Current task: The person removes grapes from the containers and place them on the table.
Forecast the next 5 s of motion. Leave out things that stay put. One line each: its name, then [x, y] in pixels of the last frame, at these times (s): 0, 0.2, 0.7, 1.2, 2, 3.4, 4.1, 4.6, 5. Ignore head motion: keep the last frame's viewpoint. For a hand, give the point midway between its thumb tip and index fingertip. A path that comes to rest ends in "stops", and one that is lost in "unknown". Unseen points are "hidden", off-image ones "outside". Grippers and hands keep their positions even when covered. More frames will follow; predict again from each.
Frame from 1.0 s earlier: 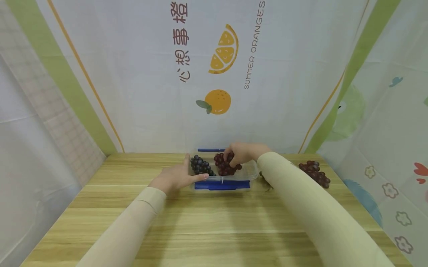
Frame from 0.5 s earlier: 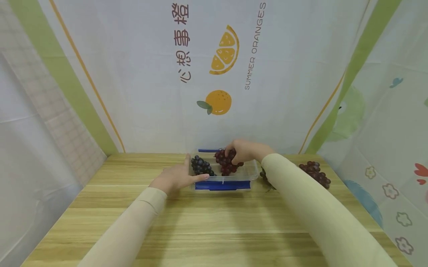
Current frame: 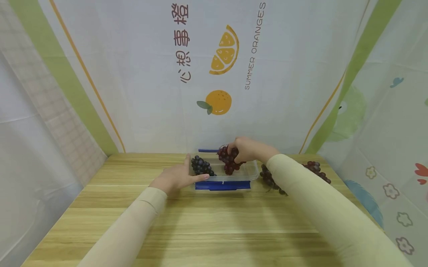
bunch of red grapes: [229, 159] [231, 157] [232, 154] [235, 153] [249, 153] [286, 191] [291, 208] [293, 213] [293, 215]
right hand: [230, 159] [231, 157] [233, 156] [236, 155] [251, 155] [288, 195] [293, 211] [295, 214] [294, 215]

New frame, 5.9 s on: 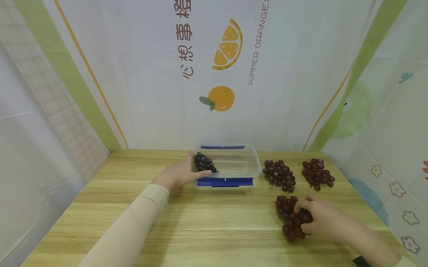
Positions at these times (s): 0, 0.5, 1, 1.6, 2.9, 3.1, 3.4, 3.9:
bunch of red grapes: [294, 217] [298, 222] [302, 228] stops
right hand: [297, 222] [298, 229] [302, 227] [299, 216] [277, 195] [271, 192] [262, 187] [242, 171]

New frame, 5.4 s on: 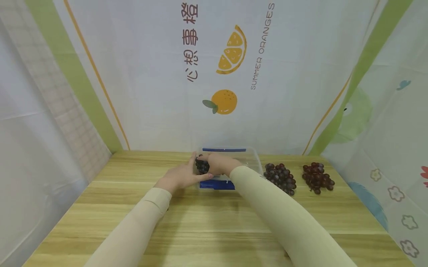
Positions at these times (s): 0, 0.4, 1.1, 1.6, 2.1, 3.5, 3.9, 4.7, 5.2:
bunch of black grapes: [204, 165] [204, 165] [205, 164] [205, 164] [205, 165] [210, 166] [212, 163] [217, 157] [223, 150]
right hand: [198, 167] [199, 171] [199, 172] [201, 171] [202, 171] [208, 170] [209, 168] [213, 159] [218, 153]

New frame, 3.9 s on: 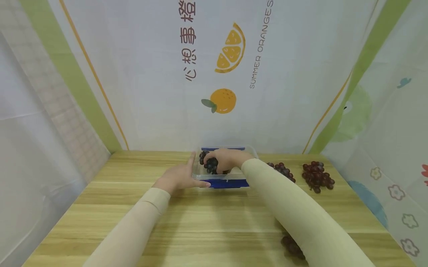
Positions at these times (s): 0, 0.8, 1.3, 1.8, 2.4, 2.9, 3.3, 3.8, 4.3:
bunch of black grapes: [211, 163] [216, 156] [222, 149] [224, 150] [231, 149] [239, 149] [245, 148] [257, 150] [282, 145]
right hand: [208, 168] [212, 159] [218, 152] [220, 153] [227, 152] [236, 151] [241, 150] [254, 152] [276, 149]

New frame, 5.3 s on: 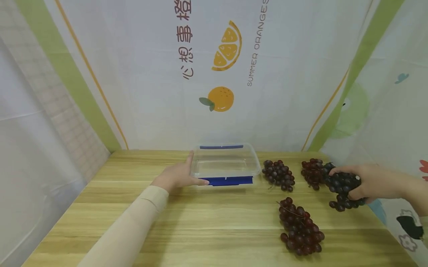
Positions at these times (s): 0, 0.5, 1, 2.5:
bunch of black grapes: [344, 185] [341, 208] [338, 217] [345, 223]
right hand: [335, 183] [334, 204] [330, 214] unknown

